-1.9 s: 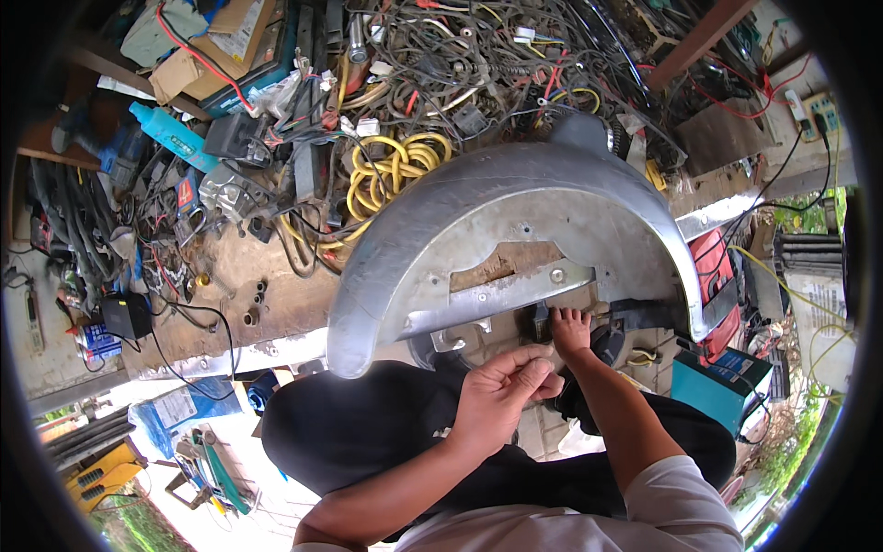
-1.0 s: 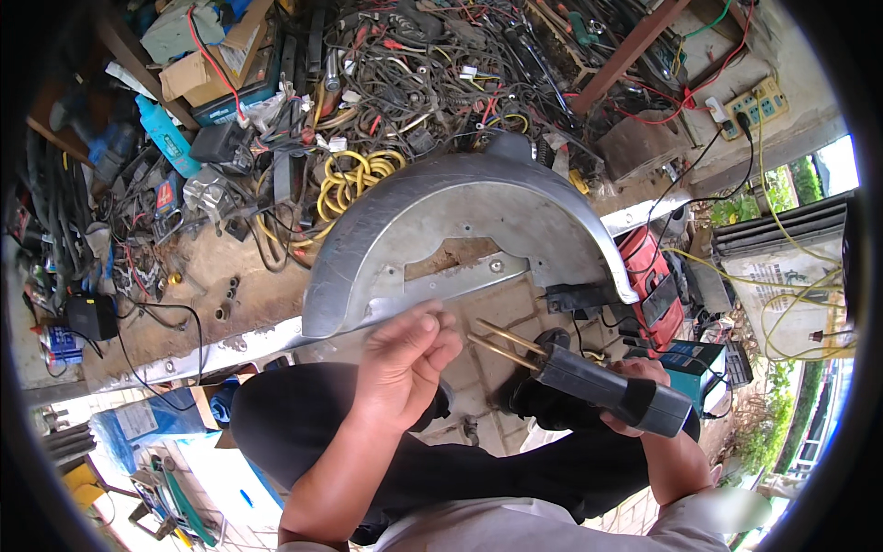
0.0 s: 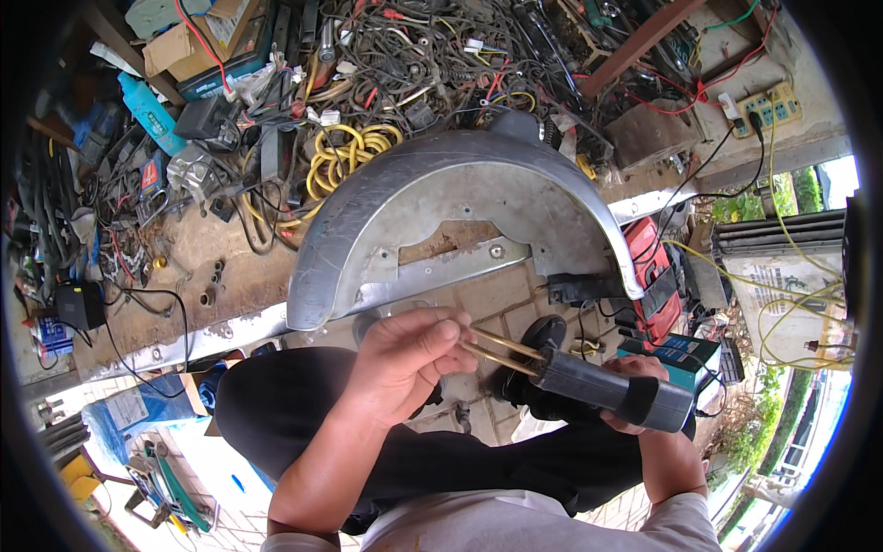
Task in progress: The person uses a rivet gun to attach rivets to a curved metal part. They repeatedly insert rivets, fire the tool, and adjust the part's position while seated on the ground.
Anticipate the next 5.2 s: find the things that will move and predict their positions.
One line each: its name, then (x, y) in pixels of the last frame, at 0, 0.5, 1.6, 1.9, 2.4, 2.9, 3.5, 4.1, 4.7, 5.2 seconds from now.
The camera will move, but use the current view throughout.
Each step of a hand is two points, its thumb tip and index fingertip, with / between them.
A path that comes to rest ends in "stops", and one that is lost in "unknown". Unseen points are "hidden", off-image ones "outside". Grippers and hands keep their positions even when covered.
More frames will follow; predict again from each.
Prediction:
black and yellow hot stapler gun: (614, 391) (620, 353) (495, 267) (496, 264) (486, 265) (486, 264) (481, 262) stops
left hand: (441, 328)/(461, 313) (443, 337)/(463, 313) (449, 321)/(421, 278) (450, 320)/(421, 278) (452, 321)/(421, 277) (453, 321)/(421, 277) (452, 321)/(420, 276) (455, 321)/(424, 278) (453, 319)/(422, 276) (459, 324)/(426, 279)
right hand: (595, 415)/(606, 382) (622, 409)/(597, 380) (495, 320)/(495, 279) (493, 317)/(493, 276) (483, 321)/(488, 279) (485, 318)/(488, 276) (482, 316)/(488, 278) (482, 318)/(490, 278) (479, 311)/(481, 281) (477, 314)/(479, 286)

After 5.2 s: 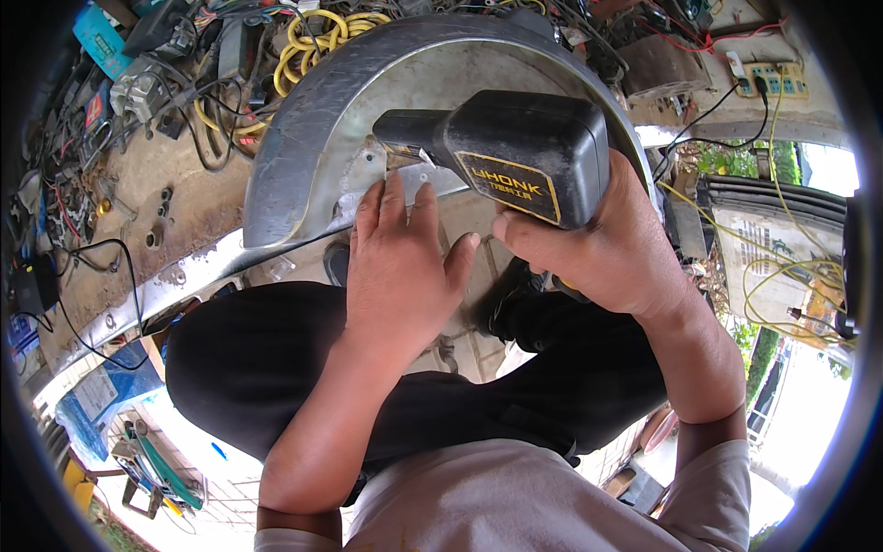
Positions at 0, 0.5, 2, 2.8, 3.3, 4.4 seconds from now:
black and yellow hot stapler gun: (505, 155) (508, 159) (508, 169) (507, 173) (485, 174) (473, 162)
left hand: (462, 243)/(421, 189) (502, 264)/(465, 181) (519, 293)/(484, 206) (515, 292)/(486, 206) (491, 281)/(476, 211) (432, 221)/(397, 173)
right hand: (506, 222)/(506, 187) (509, 230)/(512, 186) (504, 241)/(507, 195) (502, 245)/(503, 191) (500, 249)/(495, 166) (476, 236)/(480, 158)

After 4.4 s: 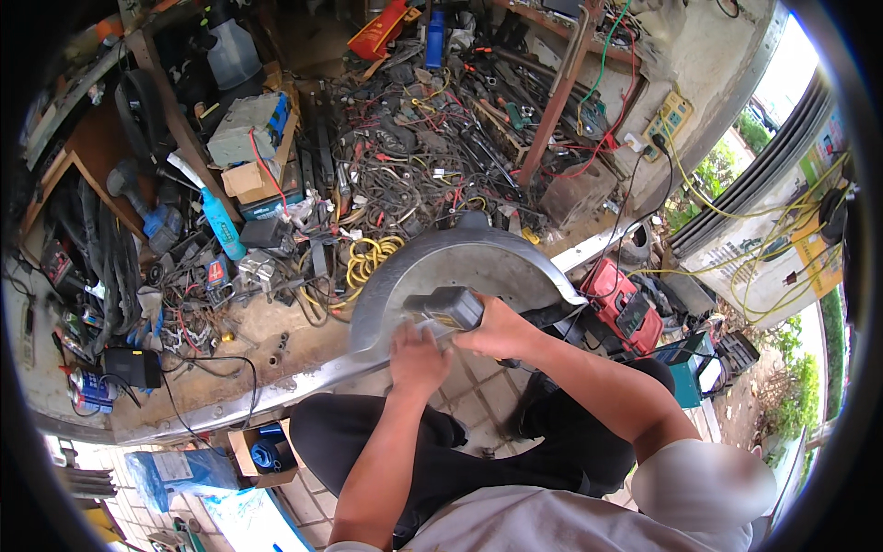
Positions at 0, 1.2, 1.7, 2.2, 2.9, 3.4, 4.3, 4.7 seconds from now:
black and yellow hot stapler gun: (450, 306) (460, 297) (483, 292) (491, 375) (497, 361) (499, 360) stops
left hand: (448, 351)/(423, 327) (455, 339)/(428, 321) (453, 341)/(428, 324) (470, 405)/(456, 361) (583, 376)/(588, 355) (675, 380)/(676, 385) (635, 285)/(617, 315) (600, 322)/(572, 329)
right hand: (455, 338)/(457, 305) (465, 331)/(465, 315) (486, 337)/(483, 310) (510, 385)/(497, 362) (472, 346)/(471, 348) (590, 378)/(597, 373) (625, 413)/(635, 410) (667, 419)/(661, 417)

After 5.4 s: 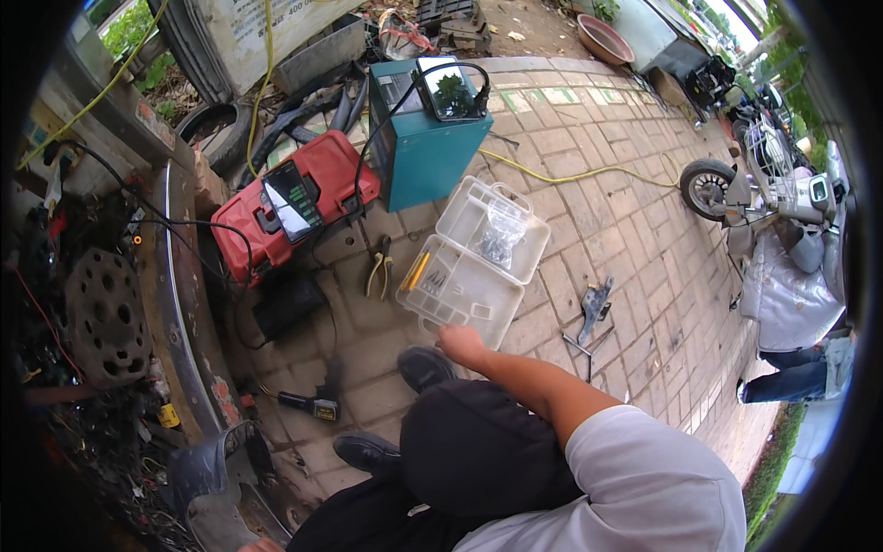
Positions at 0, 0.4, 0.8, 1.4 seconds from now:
left hand: (256, 549)/outside (258, 547)/outside (266, 490)/(265, 492) (341, 439)/(330, 405)
right hand: (438, 345)/(444, 340) (451, 316)/(452, 320) (376, 338)/(374, 302) (274, 439)/(273, 407)

